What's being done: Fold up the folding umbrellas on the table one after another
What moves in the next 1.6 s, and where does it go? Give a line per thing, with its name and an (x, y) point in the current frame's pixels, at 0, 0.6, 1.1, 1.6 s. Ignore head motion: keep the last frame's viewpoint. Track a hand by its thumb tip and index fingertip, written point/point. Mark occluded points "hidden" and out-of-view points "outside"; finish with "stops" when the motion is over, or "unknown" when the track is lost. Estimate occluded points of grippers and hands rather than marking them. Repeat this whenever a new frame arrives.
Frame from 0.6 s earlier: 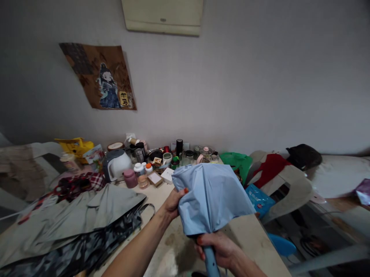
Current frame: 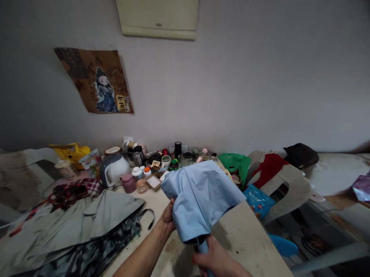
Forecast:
right hand: (196, 260)/(194, 247) (200, 246)/(198, 240) (214, 227)/(204, 219) (215, 242)/(215, 242)

